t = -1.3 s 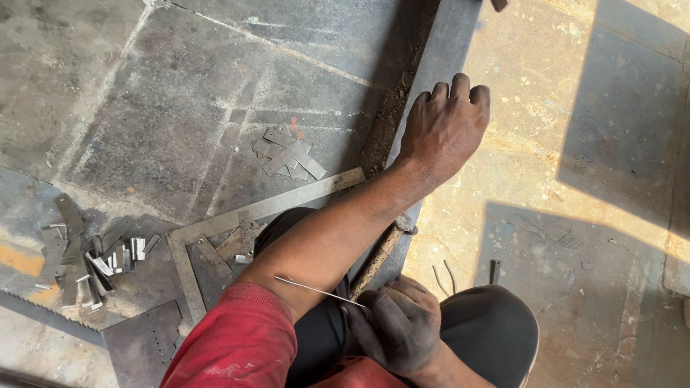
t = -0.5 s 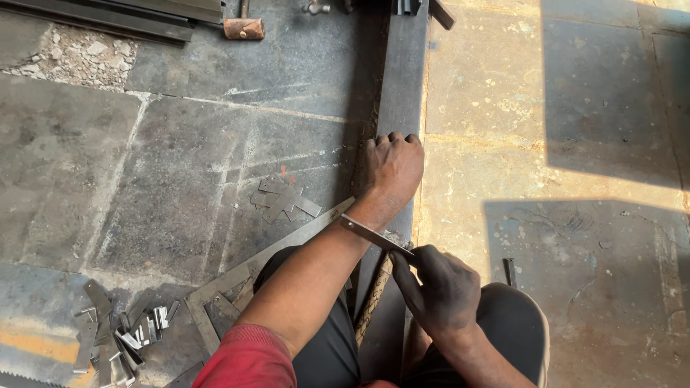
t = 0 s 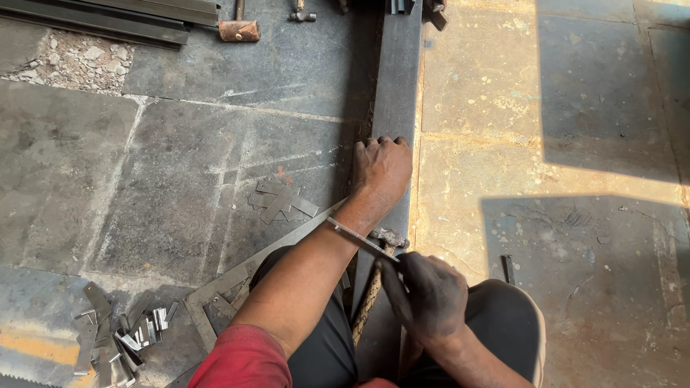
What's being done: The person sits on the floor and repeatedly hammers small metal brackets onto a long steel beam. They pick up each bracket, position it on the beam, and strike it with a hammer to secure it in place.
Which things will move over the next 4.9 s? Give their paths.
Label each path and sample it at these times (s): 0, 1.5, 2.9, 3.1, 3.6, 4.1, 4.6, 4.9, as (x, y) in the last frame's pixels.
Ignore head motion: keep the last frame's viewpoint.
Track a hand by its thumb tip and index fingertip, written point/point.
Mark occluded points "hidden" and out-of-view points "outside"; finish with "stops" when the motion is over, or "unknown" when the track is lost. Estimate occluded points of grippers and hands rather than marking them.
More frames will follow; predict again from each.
flat metal strip with hole: (363, 242) (342, 300) (342, 287) (373, 239) (353, 266) (344, 285) (341, 295) (365, 230)
left hand: (398, 166)/(393, 150) (399, 154)/(395, 146) (393, 163)/(386, 159) (391, 163)/(385, 159) (390, 167)/(385, 162) (390, 166)/(385, 161) (393, 161)/(391, 152) (380, 160)/(379, 154)
right hand: (373, 275)/(396, 284) (371, 303)/(380, 294) (374, 293)/(380, 283) (393, 259)/(401, 257) (386, 274)/(388, 265) (380, 286)/(382, 282) (375, 294)/(378, 285) (390, 263)/(393, 261)

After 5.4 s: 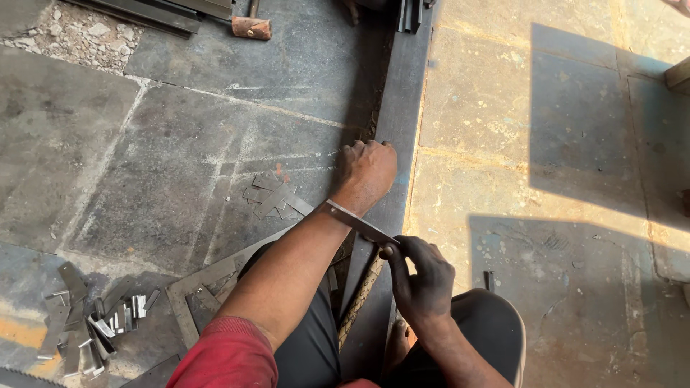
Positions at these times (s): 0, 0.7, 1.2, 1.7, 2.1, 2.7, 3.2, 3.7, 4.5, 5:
flat metal strip with hole: (363, 225) (388, 196) (383, 205) (377, 219) (364, 234) (389, 213) (401, 207) (378, 215) (391, 196) (415, 184)
left hand: (382, 164)/(380, 156) (387, 161)/(383, 156) (381, 154)/(375, 149) (386, 150)/(377, 131) (384, 146)/(376, 131) (380, 144)/(372, 130) (382, 142)/(371, 133) (392, 147)/(384, 131) (390, 152)/(387, 147) (400, 140)/(409, 156)
right hand: (379, 251)/(384, 247) (394, 235)/(391, 232) (401, 231)/(400, 228) (405, 238)/(409, 236) (403, 245)/(403, 246) (421, 234)/(420, 235) (427, 236)/(427, 233) (405, 236)/(409, 232) (418, 227)/(405, 222) (417, 222)/(410, 211)

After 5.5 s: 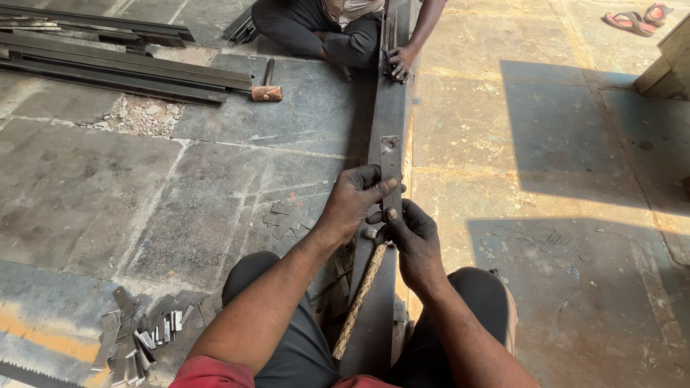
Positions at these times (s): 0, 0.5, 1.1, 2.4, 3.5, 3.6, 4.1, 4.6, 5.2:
ball-peen hammer with wooden handle: (364, 286) (365, 283) (393, 272) (399, 275) (413, 277) (409, 285) (407, 276) (401, 271) (397, 273)
flat metal strip with hole: (390, 176) (321, 172) (352, 253) (373, 291) (366, 284) (355, 279) (373, 282) (368, 289) (373, 290)
left hand: (391, 178)/(394, 182) (321, 189)/(329, 194) (355, 260)/(347, 261) (379, 292)/(357, 290) (368, 290)/(355, 285) (357, 288)/(348, 282) (375, 294)/(362, 284) (374, 289)/(354, 290) (381, 294)/(360, 290)
right hand: (388, 211)/(378, 208) (354, 281)/(366, 263) (384, 304)/(394, 295) (399, 292)/(406, 287) (418, 307)/(423, 297) (419, 310)/(423, 299) (406, 299)/(420, 304) (402, 281)/(408, 277) (399, 281)/(408, 269)

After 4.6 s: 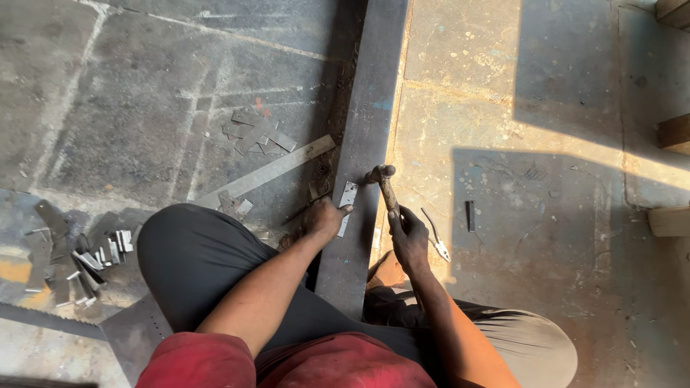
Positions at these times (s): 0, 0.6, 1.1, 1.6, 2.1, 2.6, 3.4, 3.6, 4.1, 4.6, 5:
ball-peen hammer with wooden handle: (389, 199) (384, 201) (388, 196) (387, 205) (388, 242) (388, 242) (388, 242) (388, 242) (388, 242) (409, 206) (411, 186)
flat metal strip with hole: (346, 207) (345, 203) (344, 197) (345, 197) (373, 201) (481, 276) (476, 343) (461, 332) (500, 208) (173, 281) (225, 287)
left hand: (353, 209)/(331, 206) (361, 216)/(338, 208) (364, 216)/(341, 212) (355, 213)/(341, 205) (373, 210)/(358, 187) (438, 249)/(434, 239) (446, 339)/(457, 345) (433, 360)/(457, 346) (442, 271)/(455, 246) (212, 277)/(192, 272) (269, 283)/(253, 279)
right hand: (390, 211)/(395, 206) (388, 212)/(398, 199) (386, 211)/(395, 195) (379, 212)/(399, 192) (376, 200)/(382, 186) (475, 253)/(480, 252) (485, 359)/(503, 337) outside/(496, 349) (532, 262)/(512, 228) (408, 207)/(437, 186) (404, 210)/(428, 182)

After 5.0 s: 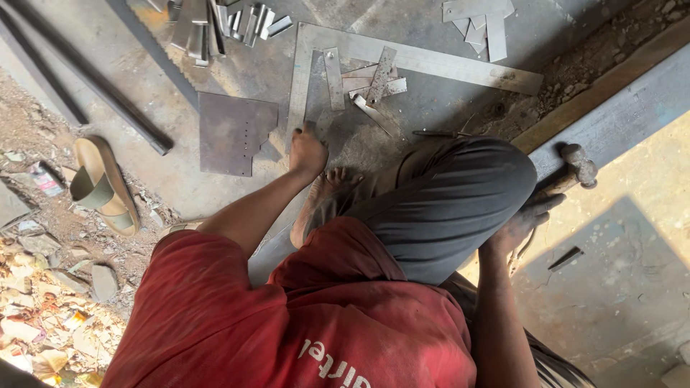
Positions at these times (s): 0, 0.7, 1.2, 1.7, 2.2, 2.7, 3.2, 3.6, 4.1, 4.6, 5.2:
ball-peen hammer with wooden handle: (552, 188) (553, 187) (554, 196) (548, 191) (537, 187) (545, 198) (519, 207) (518, 197) (603, 235) (561, 206) (567, 205)
flat metal strip with hole: (308, 129) (395, 38) (311, 23) (333, 70) outside stops
flat metal strip with hole: hidden hidden hidden hidden hidden (350, 55) (624, 36) (543, 160) (519, 162) stops
left hand: (324, 142)/(312, 124) (369, 54)/(378, 40) (315, 37)/(314, 33) (342, 99)/(320, 85) (355, 67)/(322, 65) (354, 62)/(343, 61) (567, 87)/(578, 75) (536, 172)/(539, 152) (512, 168)/(512, 132) (520, 175)/(494, 146) (518, 174)/(494, 145)
right hand: (504, 192)/(566, 196) (505, 208)/(558, 208) (498, 215)/(556, 218) (504, 207)/(548, 211) (504, 193)/(536, 201) (510, 194)/(544, 205) (496, 209)/(513, 216) (490, 211)/(493, 218) (562, 248)/(546, 245) (530, 230)/(562, 225) (527, 232)/(554, 228)

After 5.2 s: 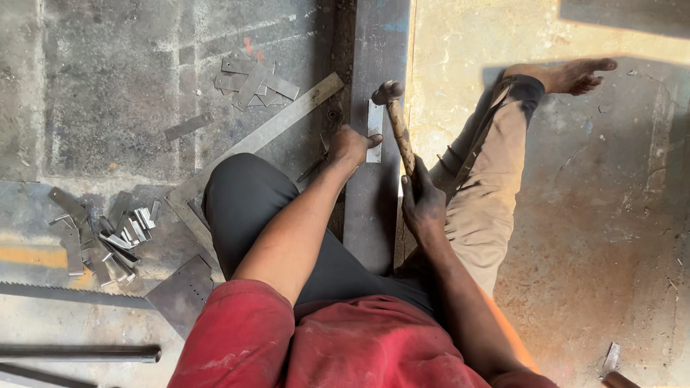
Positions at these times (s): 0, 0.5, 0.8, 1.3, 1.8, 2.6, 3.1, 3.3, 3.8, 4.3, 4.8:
ball-peen hammer with wooden handle: (401, 135) (409, 134) (405, 136) (388, 142) (398, 137) (409, 184) (414, 185) (415, 183) (408, 174) (409, 175) (417, 174)
flat metal strip with hole: (374, 131) (355, 118) (369, 121) (367, 139) (373, 136) (250, 53) (215, 212) (217, 177) (227, 193) (235, 208) (237, 100)
left hand: (381, 138)/(352, 137) (361, 137)/(343, 126) (381, 141)/(360, 127) (372, 137)/(351, 137) (374, 139)/(359, 139) (247, 63)/(239, 56) (214, 212)/(213, 212) (226, 183)/(225, 173) (249, 186)/(249, 179) (239, 207)/(241, 205) (249, 127)/(236, 112)
right hand: (404, 177)/(419, 154) (409, 174)/(423, 154) (406, 176)/(419, 160) (402, 179)/(416, 161) (401, 178)/(415, 160) (394, 206)/(397, 216) (399, 211)/(400, 218) (400, 208)/(400, 217) (391, 197)/(392, 207) (392, 198)/(393, 208) (413, 180)/(400, 182)

